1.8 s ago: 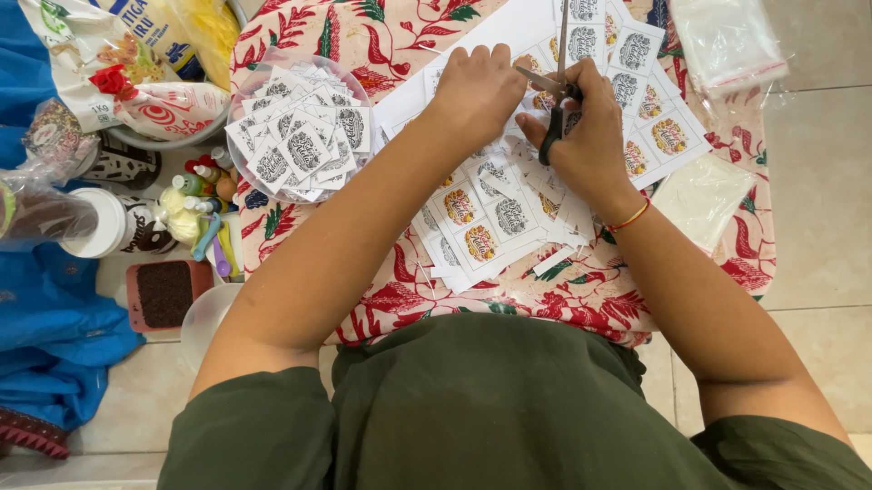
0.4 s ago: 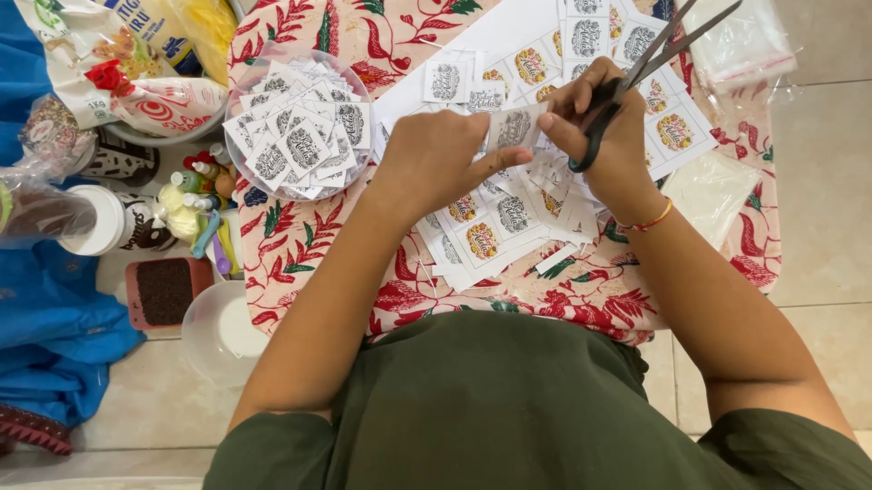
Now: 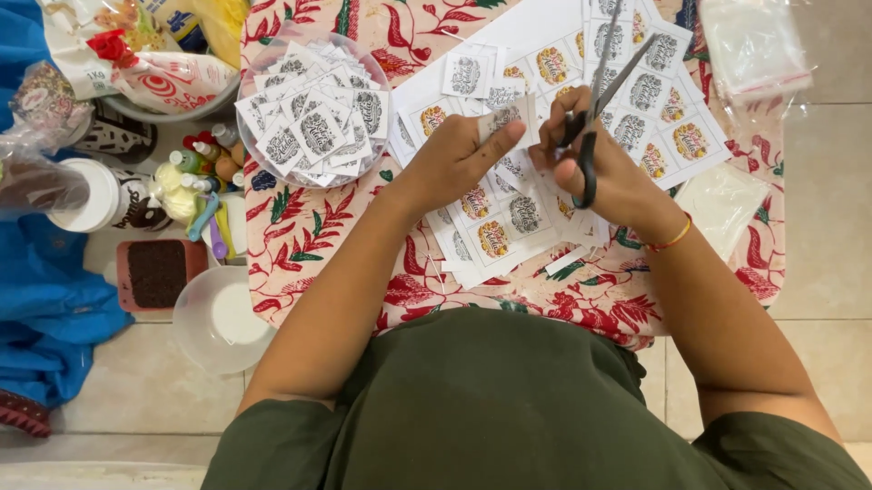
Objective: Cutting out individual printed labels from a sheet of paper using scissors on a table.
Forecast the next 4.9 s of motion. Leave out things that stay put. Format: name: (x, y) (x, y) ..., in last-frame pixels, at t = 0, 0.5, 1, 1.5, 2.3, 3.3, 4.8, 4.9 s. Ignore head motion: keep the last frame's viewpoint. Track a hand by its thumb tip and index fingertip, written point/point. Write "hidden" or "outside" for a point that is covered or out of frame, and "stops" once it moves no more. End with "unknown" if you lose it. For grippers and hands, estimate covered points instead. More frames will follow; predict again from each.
black-handled scissors: (590, 118) (534, 159) (531, 156) (533, 156) (534, 154) (534, 150) (633, 109) (633, 106)
black-and-white printed label: (505, 122) (484, 109) (483, 113) (491, 116) (490, 113) (489, 111) (540, 140) (539, 133)
left hand: (522, 133)/(476, 166) (496, 111)/(465, 165) (500, 112)/(471, 166) (509, 115)/(477, 167) (506, 115)/(480, 169) (505, 114)/(485, 170) (528, 158)/(493, 179) (528, 152)/(501, 175)
right hand: (561, 162)/(551, 133) (508, 210)/(520, 201) (508, 210)/(522, 207) (509, 207)/(526, 211) (509, 207)/(529, 206) (509, 200)/(532, 205) (558, 126)/(563, 126) (554, 127)/(555, 123)

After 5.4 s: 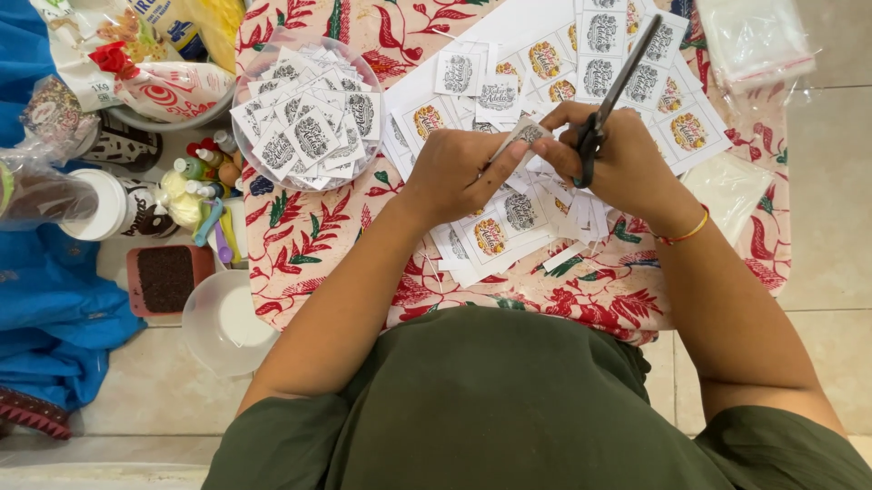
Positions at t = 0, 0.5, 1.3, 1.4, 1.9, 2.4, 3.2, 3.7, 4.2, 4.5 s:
black-handled scissors: (601, 118) (607, 112) (541, 148) (541, 148) (540, 147) stops
black-and-white printed label: (525, 135) (518, 126) (497, 103) stops
left hand: (523, 139)/(484, 178) (518, 136)/(479, 180) (501, 120)/(468, 177) (500, 119)/(467, 177) (503, 121)/(469, 178) stops
right hand: (534, 144)/(541, 143) (534, 138)/(541, 137) (521, 202)/(531, 200) (521, 202)/(528, 197) (519, 201)/(528, 199) (518, 201)/(526, 196) (517, 198)/(532, 195) stops

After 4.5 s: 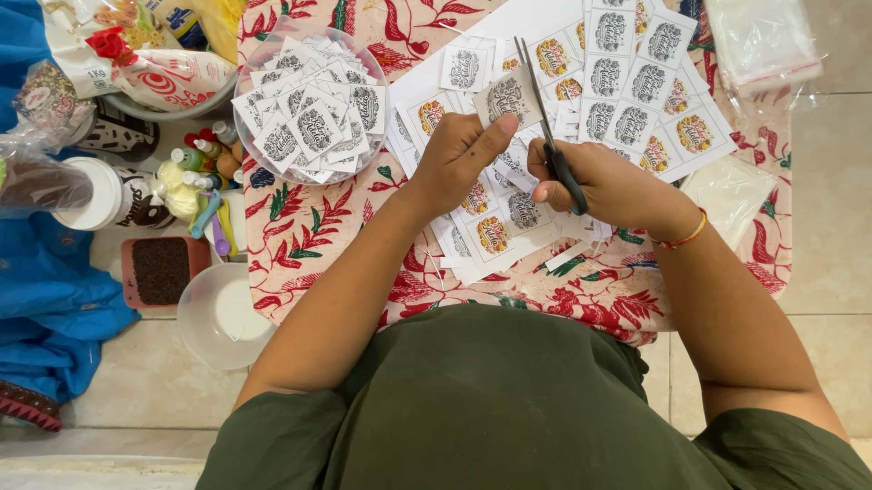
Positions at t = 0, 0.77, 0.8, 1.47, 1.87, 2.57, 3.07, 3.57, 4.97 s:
black-handled scissors: (548, 139) (549, 138) (550, 138) (639, 78) (560, 44) (518, 43) (648, 46) (620, 92) (540, 148)
black-and-white printed label: (505, 97) (503, 97) (503, 97) (344, 114) stops
black-and-white printed label: hidden hidden hidden (505, 95) (505, 95) (505, 92) (545, 76) (526, 113) (502, 105)
left hand: (509, 117)/(479, 178) (508, 115)/(477, 178) (509, 114)/(478, 177) (338, 107)/(308, 168) (491, 148)/(444, 177) (493, 113)/(468, 141) (535, 136)/(484, 166) (526, 141)/(495, 176) (506, 125)/(473, 181)
right hand: (523, 192)/(540, 193) (526, 185)/(545, 196) (525, 185)/(545, 195) (567, 97)/(602, 92) (522, 98)/(557, 66) (502, 98)/(534, 62) (562, 74)/(618, 63) (566, 118)/(564, 113) (516, 192)/(521, 201)

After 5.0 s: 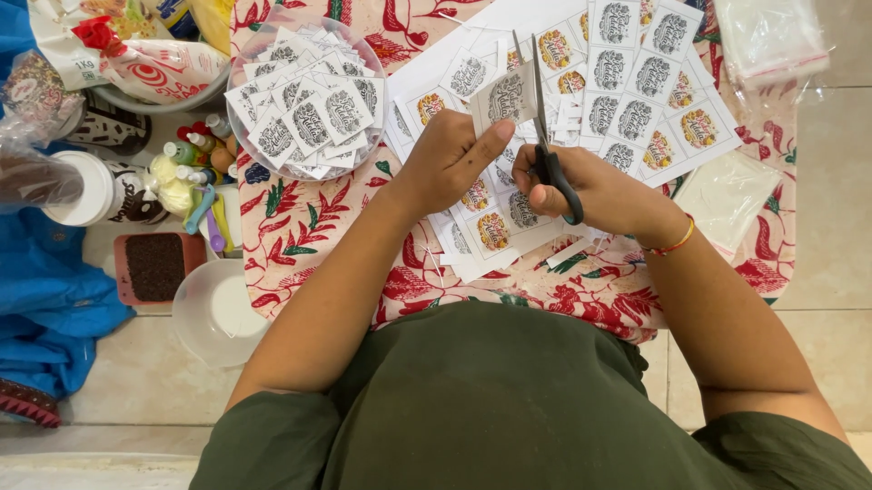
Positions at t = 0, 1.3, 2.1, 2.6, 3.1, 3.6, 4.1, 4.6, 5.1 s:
black-handled scissors: (542, 143) (543, 139) (544, 138) (545, 136) (545, 137) (567, 121) (593, 143) (607, 118) (599, 119)
black-and-white printed label: (504, 98) (502, 93) (501, 92) (500, 90) (501, 91) (509, 101) (529, 146) (525, 138) (521, 138)
left hand: (508, 119)/(473, 176) (503, 115)/(478, 179) (501, 115)/(479, 179) (502, 118)/(478, 178) (502, 117)/(475, 180) (512, 124)/(481, 182) (529, 158)/(485, 190) (525, 149)/(473, 185) (515, 127)/(473, 173)
right hand: (518, 189)/(522, 197) (514, 190)/(530, 194) (514, 184)/(532, 192) (514, 182)/(533, 192) (515, 183)/(534, 195) (525, 166)/(534, 172) (536, 139)/(544, 131) (536, 146)/(539, 150) (535, 144)/(541, 143)

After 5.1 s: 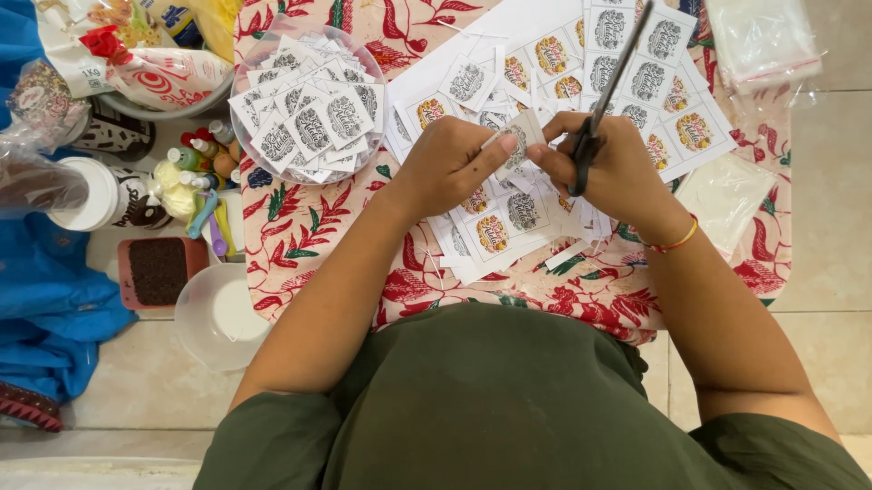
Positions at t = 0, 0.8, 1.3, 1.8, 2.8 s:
black-handled scissors: (594, 122) (546, 147) stops
black-and-white printed label: (518, 142) (502, 106) stops
left hand: (512, 131)/(472, 176) (498, 119)/(456, 171) stops
right hand: (532, 148)/(538, 146) (526, 191)/(513, 178) (518, 198)/(514, 190) (518, 201)/(514, 191) (513, 198)/(523, 195)

